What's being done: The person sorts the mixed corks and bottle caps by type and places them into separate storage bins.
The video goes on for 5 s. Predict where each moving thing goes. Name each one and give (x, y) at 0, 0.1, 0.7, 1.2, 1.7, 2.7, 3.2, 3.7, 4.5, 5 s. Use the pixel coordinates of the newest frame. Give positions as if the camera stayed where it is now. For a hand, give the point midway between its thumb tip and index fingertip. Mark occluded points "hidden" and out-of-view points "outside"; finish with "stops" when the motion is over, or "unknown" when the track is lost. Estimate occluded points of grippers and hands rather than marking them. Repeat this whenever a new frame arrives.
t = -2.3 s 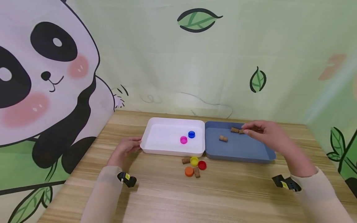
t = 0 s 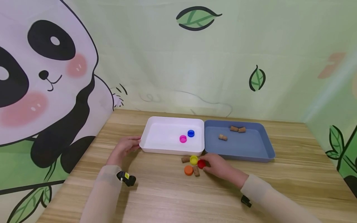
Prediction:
red bottle cap: (201, 164) (201, 164) (201, 165) (203, 165) (204, 161) (207, 138) (208, 125) (203, 115) (186, 108) (184, 113)
right hand: (197, 160) (197, 160) (197, 161) (199, 162) (201, 159) (203, 138) (203, 125) (199, 115) (185, 109) (182, 113)

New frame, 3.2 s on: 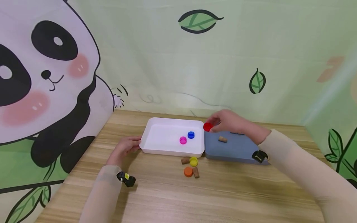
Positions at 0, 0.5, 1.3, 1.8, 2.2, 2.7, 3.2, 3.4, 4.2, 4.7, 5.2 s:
red bottle cap: (208, 127) (204, 116) (187, 109) (184, 114) (180, 124) (177, 133) (176, 140) (176, 143) (178, 148) stops
right hand: (204, 127) (200, 117) (186, 110) (182, 115) (178, 124) (174, 132) (174, 138) (175, 141) (176, 146) (176, 146) (178, 141)

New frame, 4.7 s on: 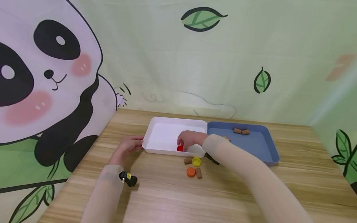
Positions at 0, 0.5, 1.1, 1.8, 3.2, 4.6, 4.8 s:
right hand: (179, 145) (180, 141) (183, 136) (195, 138) (198, 166) stops

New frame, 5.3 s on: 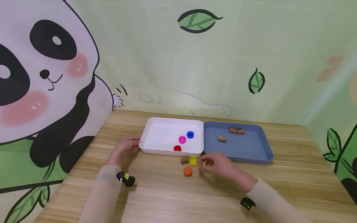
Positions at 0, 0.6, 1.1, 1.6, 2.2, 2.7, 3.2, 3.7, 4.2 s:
brown cork: (200, 164) (208, 154) (218, 141) (225, 125) (225, 115) (221, 116) (217, 124) (214, 132) (213, 136)
right hand: (197, 161) (205, 151) (215, 139) (222, 124) (220, 115) (217, 117) (213, 123) (210, 130) (209, 133)

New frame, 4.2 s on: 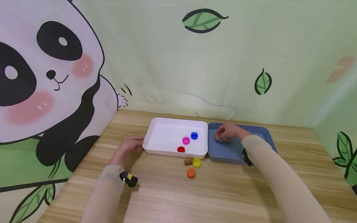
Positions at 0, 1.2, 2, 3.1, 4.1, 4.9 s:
right hand: (213, 135) (214, 135) (221, 121) (212, 134) (191, 161) (188, 167)

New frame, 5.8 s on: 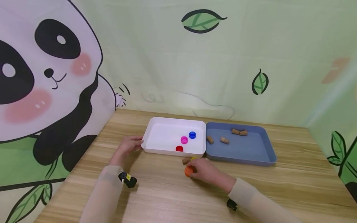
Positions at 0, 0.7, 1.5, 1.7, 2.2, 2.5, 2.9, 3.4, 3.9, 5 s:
orange bottle cap: (189, 171) (190, 165) (197, 144) (198, 138) (199, 125) (199, 116) (197, 109) (195, 108) (193, 114) (195, 126)
right hand: (186, 167) (186, 161) (194, 142) (195, 137) (197, 124) (197, 115) (195, 110) (192, 108) (190, 113) (192, 126)

